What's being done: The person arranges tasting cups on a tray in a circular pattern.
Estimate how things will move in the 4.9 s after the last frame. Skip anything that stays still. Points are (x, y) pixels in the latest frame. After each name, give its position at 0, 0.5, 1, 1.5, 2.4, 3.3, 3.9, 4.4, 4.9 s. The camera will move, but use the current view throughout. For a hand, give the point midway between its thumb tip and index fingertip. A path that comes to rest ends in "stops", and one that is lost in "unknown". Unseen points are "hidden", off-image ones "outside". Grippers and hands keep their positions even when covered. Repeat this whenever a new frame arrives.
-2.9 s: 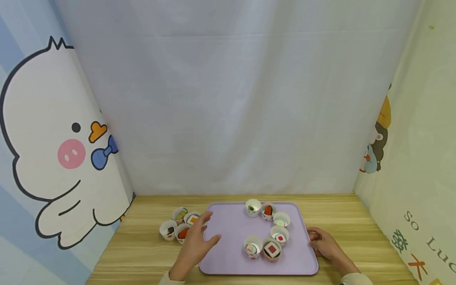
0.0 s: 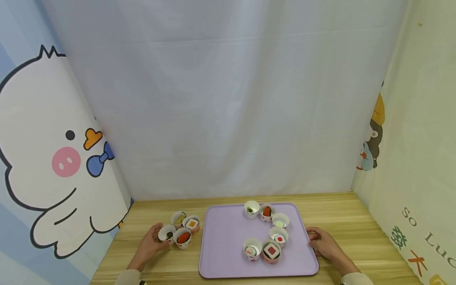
white paper cup with dark seaweed sushi: (167, 234) (166, 233) (165, 233) (159, 229) (176, 218) (212, 225) (226, 234) (231, 238) (235, 241)
left hand: (168, 227) (171, 229) (170, 229) (163, 223) (180, 212) (213, 220) (226, 228) (230, 234) (234, 236)

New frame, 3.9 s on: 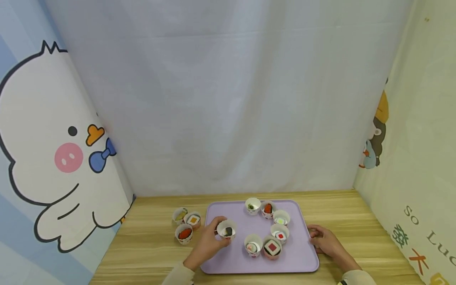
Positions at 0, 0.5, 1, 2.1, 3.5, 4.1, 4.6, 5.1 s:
white paper cup with dark seaweed sushi: (227, 230) (232, 235) (236, 237) (237, 241) stops
left hand: (227, 225) (231, 230) (235, 232) (235, 235) (218, 221) (201, 216) (188, 217) (181, 221)

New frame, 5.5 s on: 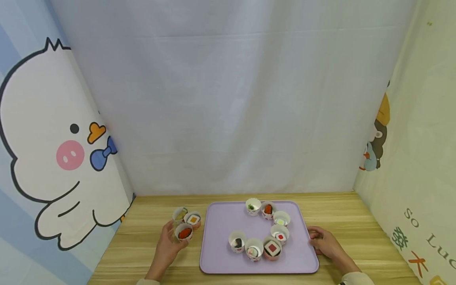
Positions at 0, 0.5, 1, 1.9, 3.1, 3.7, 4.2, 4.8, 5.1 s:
white paper cup with red roe sushi: (184, 233) (184, 232) (183, 232) (182, 234) (179, 230) (187, 223) (198, 218) (213, 217) (218, 220)
left hand: (180, 225) (183, 226) (186, 226) (185, 229) (183, 224) (189, 216) (200, 211) (214, 211) (219, 215)

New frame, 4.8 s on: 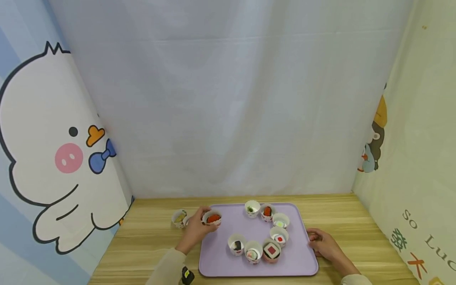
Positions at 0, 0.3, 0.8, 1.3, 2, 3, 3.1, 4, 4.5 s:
white paper cup with red roe sushi: (212, 219) (218, 222) (224, 226) (227, 230) (227, 234) stops
left hand: (213, 214) (218, 218) (224, 222) (227, 224) (226, 227) (217, 222) (216, 221) (193, 217) (183, 212)

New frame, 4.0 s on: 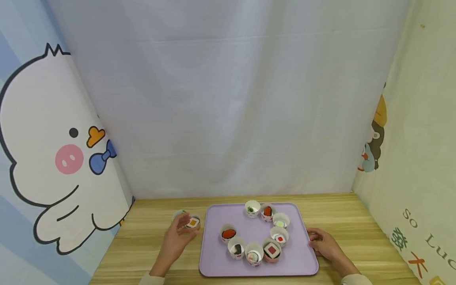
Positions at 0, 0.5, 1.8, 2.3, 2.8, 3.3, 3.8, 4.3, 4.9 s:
left hand: (193, 217) (183, 212) (175, 211) (178, 211) (180, 212) (181, 213) stops

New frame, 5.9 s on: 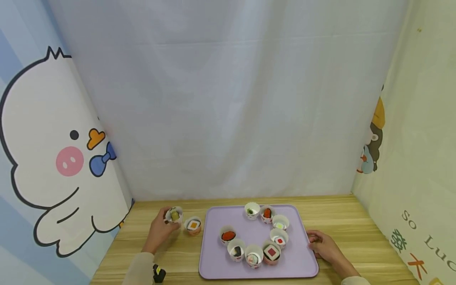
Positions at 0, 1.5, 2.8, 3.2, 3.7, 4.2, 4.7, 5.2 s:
white paper cup with yellow-green sushi: (174, 215) (216, 203) (233, 214) (233, 216) (234, 220) (234, 222) (232, 222) (230, 222)
left hand: (176, 210) (217, 200) (233, 211) (233, 213) (234, 214) (233, 215) (232, 215) (228, 213)

